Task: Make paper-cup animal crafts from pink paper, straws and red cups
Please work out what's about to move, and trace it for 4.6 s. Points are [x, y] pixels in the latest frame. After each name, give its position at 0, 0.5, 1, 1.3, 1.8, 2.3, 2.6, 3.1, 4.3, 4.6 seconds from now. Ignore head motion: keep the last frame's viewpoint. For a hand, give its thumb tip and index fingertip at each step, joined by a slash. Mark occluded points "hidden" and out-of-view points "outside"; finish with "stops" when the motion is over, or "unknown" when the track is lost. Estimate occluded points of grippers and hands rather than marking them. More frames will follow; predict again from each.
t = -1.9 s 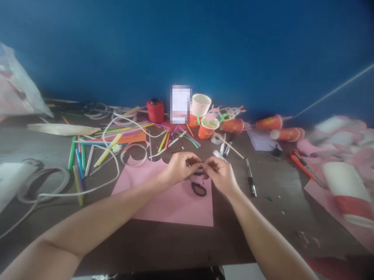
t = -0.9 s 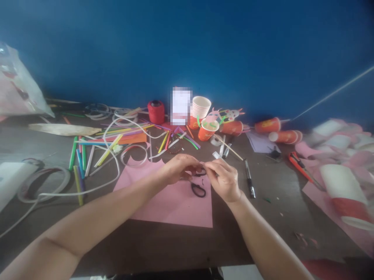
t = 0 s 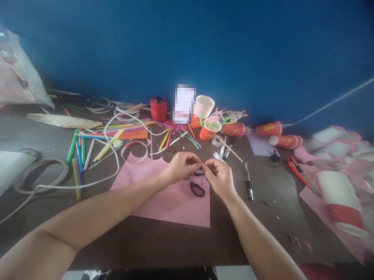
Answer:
black-handled scissors: [195, 184] [195, 184] [192, 179] [206, 160] [199, 161] [199, 162] [200, 163] [200, 165] stops
small pink paper piece: [203, 165] [190, 145] [188, 142] [188, 140] [188, 143] [189, 145] [190, 145] [190, 145] [188, 140] [189, 141]
left hand: [204, 165]/[201, 167] [190, 144]/[189, 146] [189, 143]/[187, 140] [189, 139]/[187, 135] [191, 144]/[187, 145] [192, 146]/[189, 148] [193, 146]/[189, 147] [193, 146]/[189, 147] [194, 147]/[188, 140] [193, 149]/[189, 140]
right hand: [203, 165]/[204, 169] [197, 187]/[197, 178] [201, 181]/[200, 179] [208, 163]/[209, 162] [197, 173]/[202, 169] [198, 174]/[202, 170] [197, 174]/[201, 172] [197, 174]/[203, 174] [199, 177]/[206, 175] [200, 178]/[206, 176]

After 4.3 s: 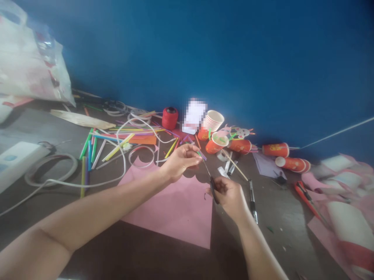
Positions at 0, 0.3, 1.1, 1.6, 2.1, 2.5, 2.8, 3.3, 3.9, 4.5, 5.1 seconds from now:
left hand: [203, 159]/[198, 151] [202, 161]/[199, 151] [202, 160]/[200, 148] [202, 161]/[199, 148] [201, 161]/[199, 147] [200, 160]/[199, 147] [201, 160]/[198, 147] [202, 159]/[198, 147] [202, 161]/[199, 150] [201, 164]/[199, 151] [198, 167]/[200, 152]
right hand: [204, 190]/[211, 189] [206, 191]/[212, 190] [204, 190]/[212, 191] [205, 191]/[213, 191] [205, 191]/[212, 190] [206, 191]/[213, 190] [206, 191]/[213, 190] [207, 189]/[213, 190] [208, 189]/[214, 189] [209, 191]/[215, 191] [211, 193]/[218, 194]

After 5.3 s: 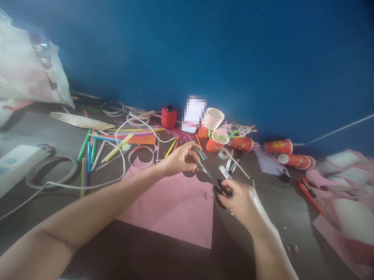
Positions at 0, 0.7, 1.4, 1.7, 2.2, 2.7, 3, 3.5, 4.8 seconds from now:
black-handled scissors: [214, 181] [215, 182] [209, 180] [204, 182] [204, 190] stops
small pink paper piece: [196, 157] [197, 159] [195, 155] [197, 156] [205, 164] [209, 175] [210, 175] [208, 174] [208, 177]
left hand: [196, 168]/[200, 151] [198, 170]/[201, 153] [196, 154]/[196, 150] [198, 156]/[198, 150] [206, 164]/[204, 162] [210, 176]/[209, 174] [210, 179]/[215, 174] [210, 174]/[209, 167] [211, 176]/[205, 181]
right hand: [214, 192]/[221, 193] [217, 192]/[223, 195] [212, 188]/[216, 189] [209, 189]/[214, 188] [209, 184]/[208, 181] [211, 177]/[207, 178] [209, 178]/[207, 181] [211, 175]/[208, 180] [210, 176]/[211, 182]

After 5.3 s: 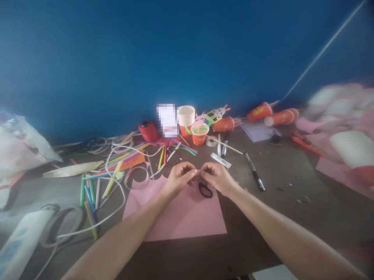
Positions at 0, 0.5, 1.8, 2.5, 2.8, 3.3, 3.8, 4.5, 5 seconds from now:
small pink paper piece: [199, 172] [191, 195] hidden hidden hidden hidden hidden hidden [179, 193]
white marker pen: [219, 145] [219, 145] [219, 145] [220, 149] [220, 165] [198, 188] [196, 192] [225, 177] [204, 175]
left hand: [196, 169]/[195, 173] [177, 153]/[180, 169] [176, 204]/[187, 198] [176, 204]/[186, 198] [179, 204]/[190, 196] [187, 210]/[187, 194] [185, 203]/[187, 196] stops
right hand: [198, 172]/[203, 177] [192, 194]/[194, 197] [223, 151]/[217, 151] [220, 156]/[216, 154] [224, 152]/[222, 152] [189, 183]/[192, 190] [184, 200]/[181, 198] [216, 178]/[212, 188] [198, 180]/[193, 172]

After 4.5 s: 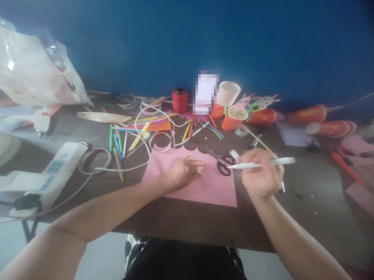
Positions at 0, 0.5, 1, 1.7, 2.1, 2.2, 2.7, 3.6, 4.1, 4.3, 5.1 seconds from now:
white marker pen: [261, 163] [230, 157] [220, 162] [222, 162] [226, 162] [220, 164] [218, 162] [225, 162] stops
left hand: [204, 174]/[207, 170] [202, 176]/[206, 169] [201, 176]/[202, 170] [199, 176]/[199, 171] [201, 181]/[205, 175] [201, 182]/[204, 176] [201, 184]/[204, 180] [201, 182]/[208, 175] stops
right hand: [256, 161]/[247, 169] [229, 158]/[223, 150] [215, 166]/[209, 158] [217, 167]/[211, 159] [223, 165]/[217, 155] [218, 168]/[212, 156] [215, 167]/[210, 158] [218, 160]/[217, 164] stops

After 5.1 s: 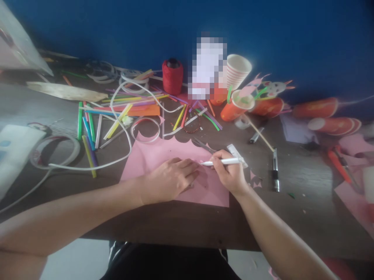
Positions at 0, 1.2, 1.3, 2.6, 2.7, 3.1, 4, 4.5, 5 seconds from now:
small pink paper piece: [200, 165] [200, 165] [200, 165] [200, 165] [200, 165] [220, 167] [256, 175] [261, 179] hidden
white marker pen: [223, 162] [232, 158] [231, 157] [310, 146] [314, 148] [236, 164] [276, 176] [276, 176] [227, 161]
left hand: [193, 183]/[202, 173] [194, 184]/[204, 174] [194, 186]/[204, 174] [192, 185]/[200, 179] [192, 184]/[201, 177] [194, 187]/[202, 180] [194, 193]/[203, 185] [198, 192]/[209, 185] [202, 198]/[207, 188]
right hand: [213, 158]/[212, 164] [226, 153]/[220, 156] [225, 155]/[220, 151] [300, 137]/[297, 130] [293, 142]/[296, 136] [225, 169]/[224, 163] [254, 180]/[257, 173] [265, 182]/[264, 173] [220, 167]/[218, 158]

